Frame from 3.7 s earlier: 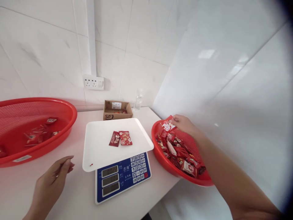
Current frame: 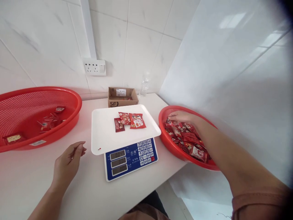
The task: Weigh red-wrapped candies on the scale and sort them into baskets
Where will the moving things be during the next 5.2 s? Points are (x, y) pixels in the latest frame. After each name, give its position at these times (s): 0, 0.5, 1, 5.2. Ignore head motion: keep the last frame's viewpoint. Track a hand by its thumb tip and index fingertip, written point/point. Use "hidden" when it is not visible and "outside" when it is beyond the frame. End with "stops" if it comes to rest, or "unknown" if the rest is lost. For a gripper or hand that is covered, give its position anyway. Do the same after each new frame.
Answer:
small dark red candy: (171, 120) (139, 132) (128, 131) (128, 131)
left hand: (82, 146)/(83, 144) (81, 146)/(83, 144) (81, 146)/(83, 144) (88, 148)/(92, 150)
right hand: (166, 119)/(170, 120) (136, 127)/(134, 127) (160, 156)/(152, 147) (144, 157)/(135, 150)

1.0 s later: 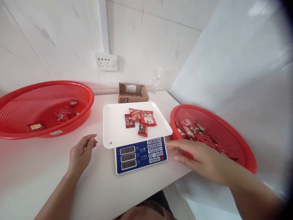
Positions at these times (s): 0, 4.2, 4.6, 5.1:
red plastic basket: hidden outside outside (15, 109)
left hand: (93, 139)/(95, 137) (99, 141)/(102, 143) (97, 142)/(100, 143) (48, 127)/(44, 127)
right hand: (173, 156)/(164, 146) (155, 156)/(145, 148) (137, 137)/(134, 130) (156, 133)/(152, 125)

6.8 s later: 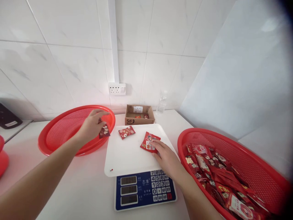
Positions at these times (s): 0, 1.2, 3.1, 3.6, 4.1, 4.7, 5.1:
large red and white candy packet: (150, 142) (111, 125) (99, 136) stops
dark red candy packet: (104, 130) (74, 135) stops
red candy with gold lettering: hidden hidden hidden (203, 147) (176, 127) (121, 132) (123, 132)
bunch of small dark red candies: hidden hidden hidden hidden (179, 140) (145, 145) (144, 147)
left hand: (103, 120)/(109, 114) (117, 123)/(108, 113) unknown
right hand: (156, 152)/(149, 142) (160, 166)/(155, 158) (199, 151)/(197, 147) (207, 153)/(202, 147) (181, 131)/(179, 125) (153, 140)/(145, 128) (163, 167)/(150, 152)

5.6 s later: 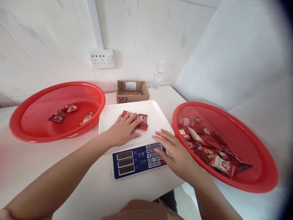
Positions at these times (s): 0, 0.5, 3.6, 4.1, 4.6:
pink-red candy packet: hidden hidden (173, 106) (151, 129) (151, 129)
left hand: (141, 134)/(141, 119) (130, 136)/(130, 122) (91, 154)/(93, 150) (81, 157)/(83, 153) (85, 153)/(88, 151)
right hand: (157, 149)/(152, 138) (143, 144)/(140, 134) (182, 102)/(188, 110) (186, 109)/(184, 112) (174, 168)/(168, 165)

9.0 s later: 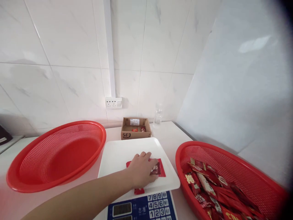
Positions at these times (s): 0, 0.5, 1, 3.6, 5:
pink-red candy packet: (157, 168) (136, 139) (79, 159) hidden hidden
left hand: (158, 178)/(159, 164) (133, 144)/(137, 139) (89, 143)/(85, 134) unknown

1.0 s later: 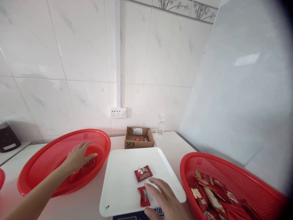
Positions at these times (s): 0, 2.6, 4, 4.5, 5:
handful of red candy packets: hidden hidden (199, 188) (207, 178) (200, 156)
right hand: (146, 210)/(142, 187) (212, 182)/(203, 166) (198, 197)/(190, 173) (204, 177)/(201, 172) (195, 148)/(195, 143)

